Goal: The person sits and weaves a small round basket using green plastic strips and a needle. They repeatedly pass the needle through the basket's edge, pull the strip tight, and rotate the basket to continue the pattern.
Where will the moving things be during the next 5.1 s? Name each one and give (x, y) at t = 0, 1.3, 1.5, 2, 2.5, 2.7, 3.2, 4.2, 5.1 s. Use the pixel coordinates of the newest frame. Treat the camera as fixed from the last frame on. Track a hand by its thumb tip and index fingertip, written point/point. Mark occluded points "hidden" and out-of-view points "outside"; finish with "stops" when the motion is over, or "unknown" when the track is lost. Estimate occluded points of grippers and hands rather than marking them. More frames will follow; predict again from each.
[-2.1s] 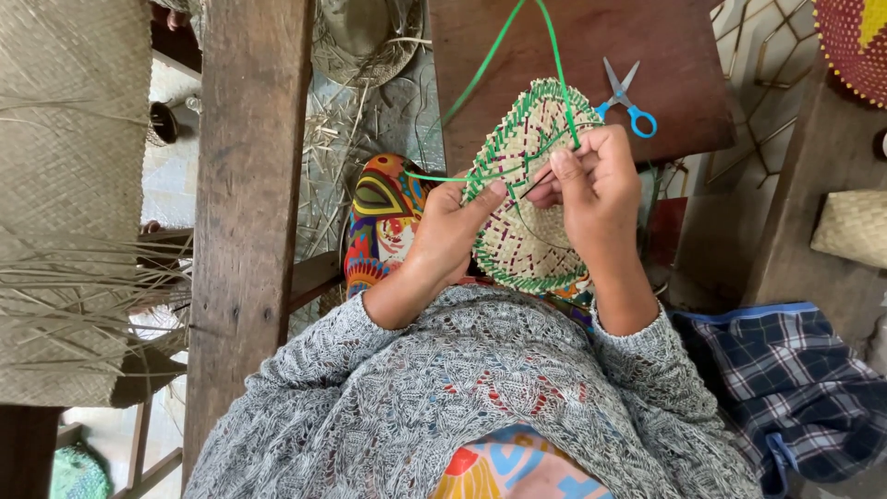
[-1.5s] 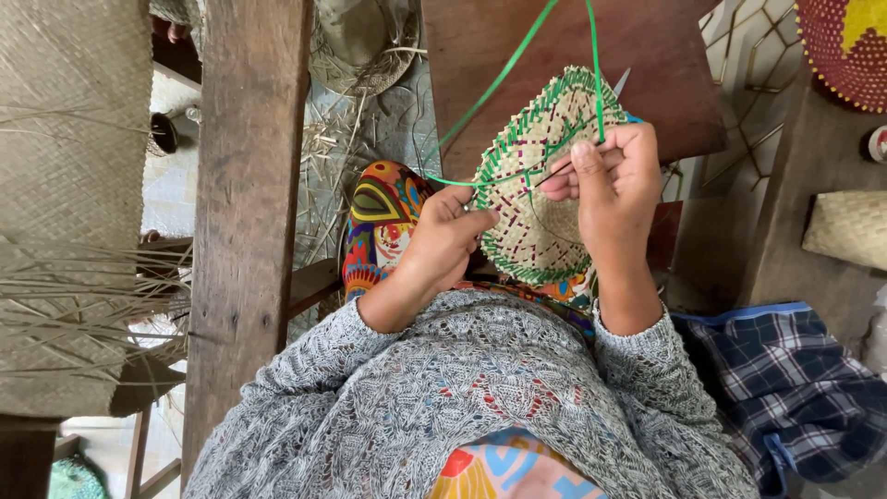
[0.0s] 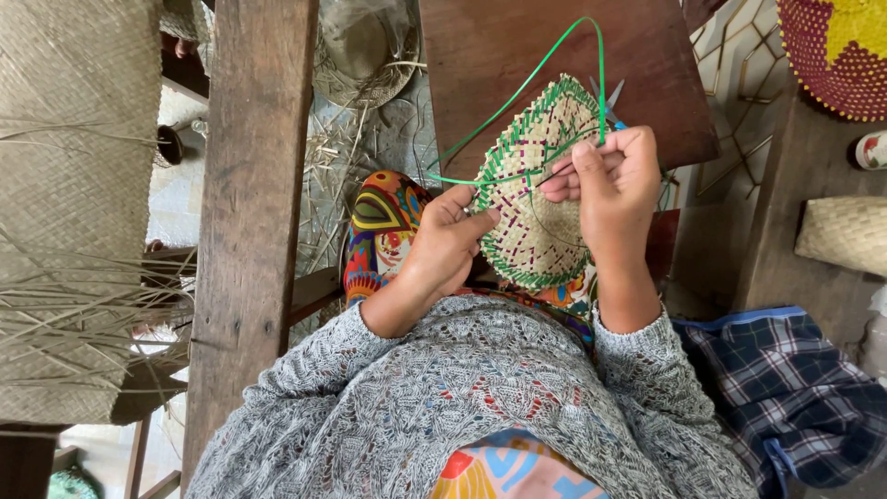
round woven straw basket with green rim: (541, 184) (530, 202) (525, 200) (515, 202) (508, 212) (530, 193) (540, 185) (543, 196) (553, 109)
long green plastic strip: (561, 42) (479, 131) (480, 122) (524, 75) (523, 89) (468, 124) (527, 69) (482, 177) (502, 124)
metal needle: (557, 172) (548, 176) (546, 175) (524, 191) (502, 203) hidden hidden hidden hidden
left hand: (512, 206)/(503, 191) (503, 203)/(503, 186) (490, 194)/(494, 176) (492, 191)/(498, 177) (493, 196)/(498, 184) (488, 192)/(496, 177) (478, 194)/(483, 191) (482, 208)/(498, 189) (492, 157)/(495, 147)
right hand: (585, 142)/(600, 146) (566, 159)/(574, 156) (573, 153)/(574, 162) (534, 177)/(549, 179) (519, 186)/(531, 187) (596, 147)/(599, 149) (498, 214)/(483, 209) (485, 235)/(466, 221) (517, 235)/(501, 227)

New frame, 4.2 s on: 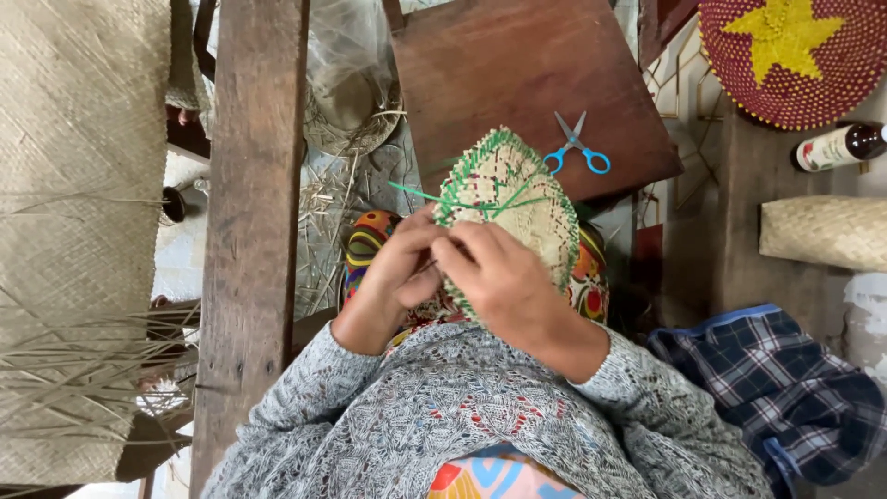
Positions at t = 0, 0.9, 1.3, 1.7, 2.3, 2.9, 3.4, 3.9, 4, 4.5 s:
round woven straw basket with green rim: (509, 215) (508, 137) (410, 51) (351, 21) outside (418, 33) (391, 24) (402, 5) (402, 8) (469, 68)
long green plastic strip: (443, 200) (457, 152) (467, 215) (461, 219) (469, 184) (463, 253) (485, 256) (505, 217) (479, 184) (543, 233)
left hand: (454, 230)/(468, 212) (459, 184)/(462, 175) (391, 95)/(379, 84) (351, 85)/(336, 74) (408, 128)/(378, 113) (410, 137)/(396, 125) (394, 127)/(372, 111) (398, 131)/(376, 125) (397, 132)/(373, 118) (438, 144)/(429, 123)
right hand: (452, 251)/(433, 240) (482, 249)/(466, 242) (611, 406)/(578, 372) (766, 373)/(721, 351) (534, 240)/(522, 242) (479, 209)/(481, 200) (470, 244)/(473, 240) (539, 267)/(548, 277) (548, 261)/(555, 273) (599, 222)/(594, 205)

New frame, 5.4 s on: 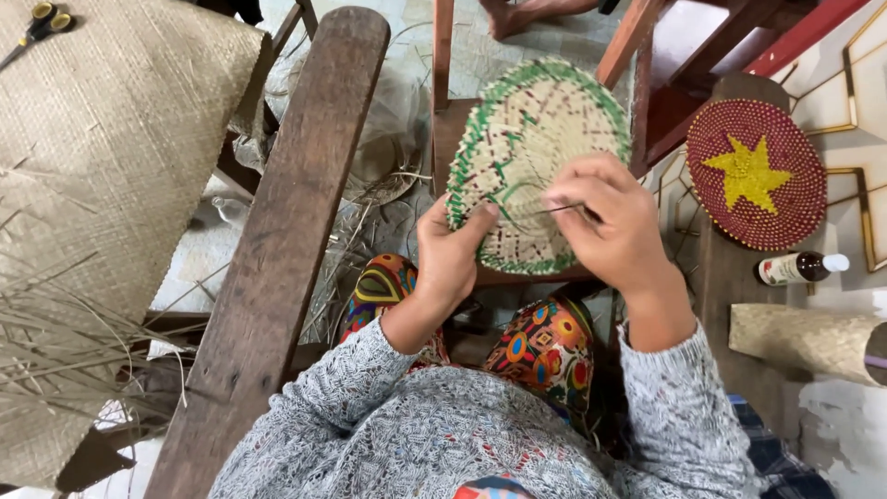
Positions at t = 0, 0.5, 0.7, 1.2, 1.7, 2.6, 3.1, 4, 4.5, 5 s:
round woven straw basket with green rim: (539, 164) (543, 188) (547, 189) (535, 210) (537, 200) (517, 134) (502, 152) (488, 135) (492, 136) (496, 154)
long green plastic strip: (518, 197) (528, 210) (523, 229) (535, 250) (529, 250) (478, 181) (587, 303) (494, 304) (500, 303) (506, 298)
metal needle: (560, 208) (547, 234) (537, 239) (514, 214) (509, 213) (469, 258) (496, 252) (551, 239) (530, 255) (535, 268)
left hand: (495, 202)/(488, 188) (506, 218)/(497, 196) (509, 218)/(499, 199) (533, 229)/(512, 207) (516, 220)/(494, 205) (467, 182)/(450, 190) (457, 186)/(437, 185) (484, 201)/(463, 185) (476, 203)/(453, 189) (475, 208)/(456, 196)
right hand: (542, 201)/(538, 196) (529, 207)/(539, 203) (525, 208)/(536, 208) (522, 222)/(545, 219) (520, 216)/(534, 215) (478, 248)/(486, 252) (467, 319)/(481, 328) (512, 238)/(516, 250) (535, 267)/(533, 275) (537, 281)/(535, 287)

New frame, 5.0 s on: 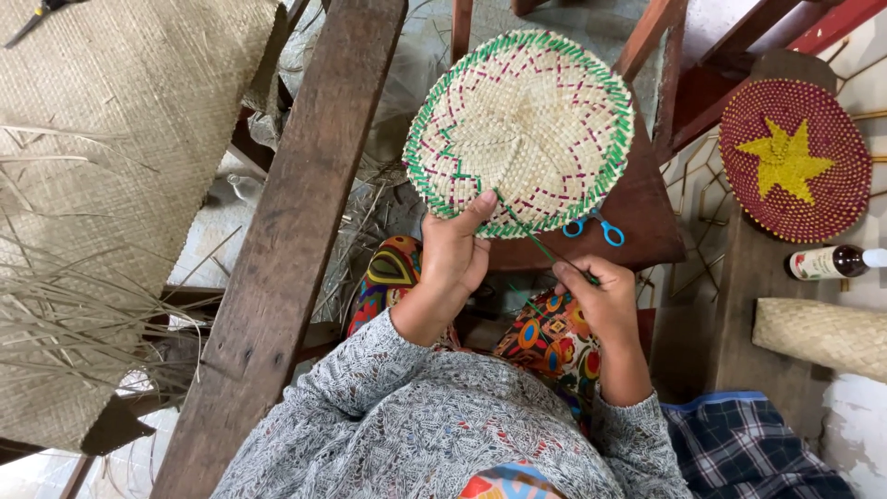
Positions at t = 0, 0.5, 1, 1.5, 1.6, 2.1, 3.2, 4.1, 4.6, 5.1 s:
round woven straw basket with green rim: (520, 134) (529, 136) (530, 147) (493, 71) (492, 72) (489, 70) (495, 86) (527, 224) (454, 150) (489, 79)
long green plastic strip: (524, 284) (516, 296) (563, 277) (518, 237) (520, 231) (534, 218) (541, 213) (571, 241) (513, 146) (544, 253)
metal needle: (554, 255) (551, 255) (526, 261) (541, 234) (543, 229) (553, 212) hidden hidden hidden hidden
left hand: (496, 191)/(476, 177) (510, 197)/(484, 177) (505, 193)/(468, 171) (473, 144)/(448, 131) (473, 143)/(447, 130) (469, 154)/(460, 148) (500, 173)/(487, 157) (522, 195)/(530, 180) (444, 123)/(443, 131) (486, 134)/(486, 112)
right hand: (556, 268)/(554, 275) (537, 257)/(535, 255) (531, 263)/(526, 258) (565, 231)/(558, 215) (561, 229)/(553, 215) (568, 219)/(563, 207) (560, 206)/(550, 191) (527, 173)/(542, 177) (580, 170)/(580, 167) (582, 137)/(584, 138)

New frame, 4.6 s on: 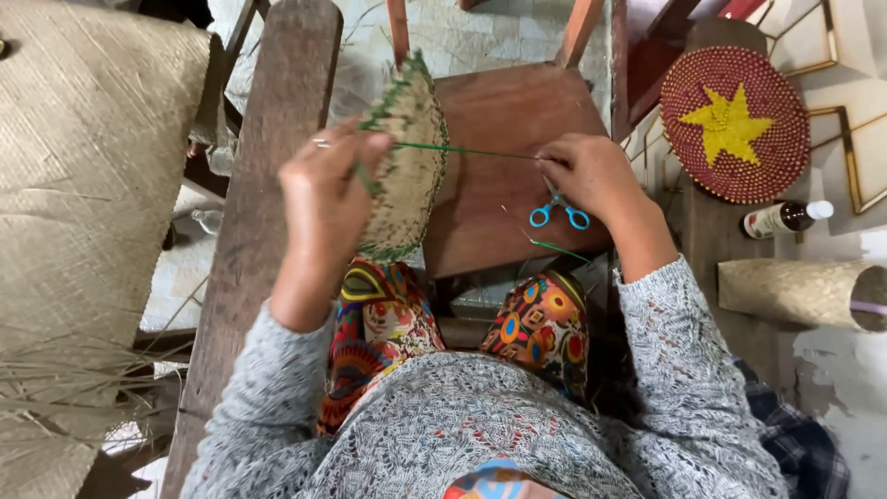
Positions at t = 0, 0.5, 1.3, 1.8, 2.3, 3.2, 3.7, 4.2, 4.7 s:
round woven straw basket with green rim: (401, 166) (424, 90) (516, 191) (504, 183) (492, 123) (424, 74) (474, 155) (496, 188) (497, 221)
long green plastic strip: (464, 150) (507, 255) (626, 244) (568, 237) (452, 244) (311, 258) (370, 75) (530, 197) (275, 197)
left hand: (386, 140)/(387, 148) (431, 144)/(427, 123) (536, 151)/(523, 156) (523, 139)/(511, 141) (500, 67)/(476, 98) (397, 21)/(392, 44) (428, 100)/(430, 97) (439, 174)/(475, 133) (470, 225)/(480, 186)
right hand: (538, 162)/(537, 159) (527, 135)/(529, 135) (558, 23)/(545, 40) (480, 6)/outside (517, 159)/(516, 161) (560, 186)/(562, 170) (666, 131)/(669, 130) (538, 123)/(544, 130) (525, 162)/(531, 156)

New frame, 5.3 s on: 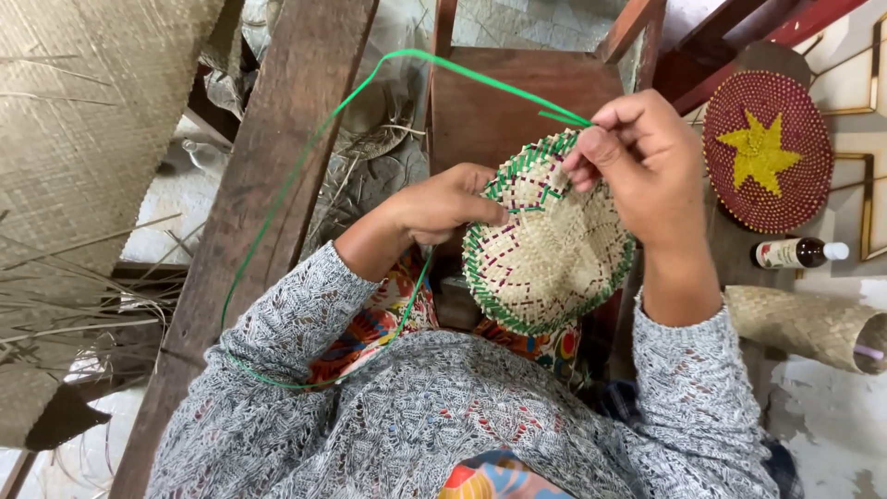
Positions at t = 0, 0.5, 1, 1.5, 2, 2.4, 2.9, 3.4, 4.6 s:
round woven straw basket with green rim: (549, 236) (533, 256) (525, 261) (512, 270) (515, 279) (518, 281) (521, 281) (518, 278) (526, 295)
long green plastic strip: (298, 169) (295, 186) (297, 198) (292, 202) (297, 198) (304, 200) (310, 205) (308, 208) (283, 161)
metal needle: (565, 177) (542, 189) (540, 198) (536, 210) (549, 221) (549, 221) (559, 223) (546, 230) (532, 233)
left hand: (510, 216)/(519, 215) (516, 220)/(515, 222) (511, 228)/(512, 231) (513, 216)/(503, 232) (518, 216)/(506, 250) (519, 213)/(511, 247) (525, 217)/(512, 252) (517, 268)/(513, 254) (514, 282)/(498, 267)
right hand: (585, 131)/(594, 135) (575, 139)/(580, 140) (571, 149)/(578, 150) (574, 173)/(580, 172) (582, 197)/(586, 193) (575, 196)/(578, 193) (593, 195)/(598, 191) (583, 211)/(590, 208) (532, 193)/(544, 197)

